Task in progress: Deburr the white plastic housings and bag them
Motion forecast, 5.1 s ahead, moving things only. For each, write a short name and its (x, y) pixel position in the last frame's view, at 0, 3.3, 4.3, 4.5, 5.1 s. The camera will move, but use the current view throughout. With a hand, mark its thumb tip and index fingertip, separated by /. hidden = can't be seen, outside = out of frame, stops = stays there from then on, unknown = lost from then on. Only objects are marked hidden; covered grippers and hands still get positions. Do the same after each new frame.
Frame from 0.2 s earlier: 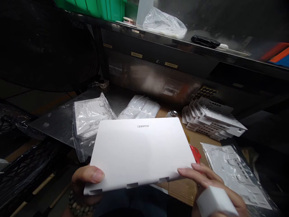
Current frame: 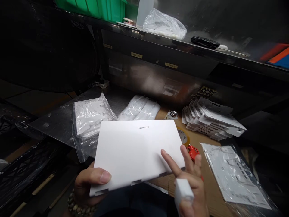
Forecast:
white plastic Huawei housing: (138, 153) (146, 154) (162, 152) (157, 146) (154, 137)
small white sponge block: (184, 192) (202, 167) (220, 162) (202, 152) (211, 159)
left hand: (105, 177)/(121, 157) (123, 155)/(127, 144) (145, 163)/(158, 165) (141, 155)/(152, 155) (142, 135)/(144, 124)
right hand: (175, 202)/(171, 189) (189, 161)/(182, 154) (213, 153)/(199, 145) (193, 148)/(188, 144) (196, 150)/(200, 144)

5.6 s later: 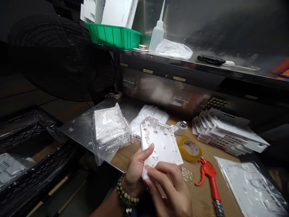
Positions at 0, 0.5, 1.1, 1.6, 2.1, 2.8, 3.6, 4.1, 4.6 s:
white plastic Huawei housing: (160, 146) (159, 146) (147, 142) (148, 149) (150, 165) (162, 169) (162, 167) (161, 161) (161, 168)
small white sponge block: (146, 173) (151, 173) (200, 170) (207, 162) (201, 149) (172, 140) (200, 142) (179, 151) (200, 140)
left hand: (154, 143)/(161, 138) (153, 144)/(154, 135) (123, 137)/(127, 131) (119, 143)/(127, 137) (123, 158)/(130, 148) (157, 184)/(149, 150) (154, 183)/(143, 149) (155, 176)/(149, 146) (154, 185)/(143, 144)
right hand: (154, 178)/(148, 170) (154, 177)/(149, 171) (201, 175)/(201, 165) (208, 166)/(208, 159) (206, 153)/(206, 147) (173, 146)/(173, 137) (196, 145)/(199, 138) (185, 155)/(184, 147) (199, 140)/(202, 139)

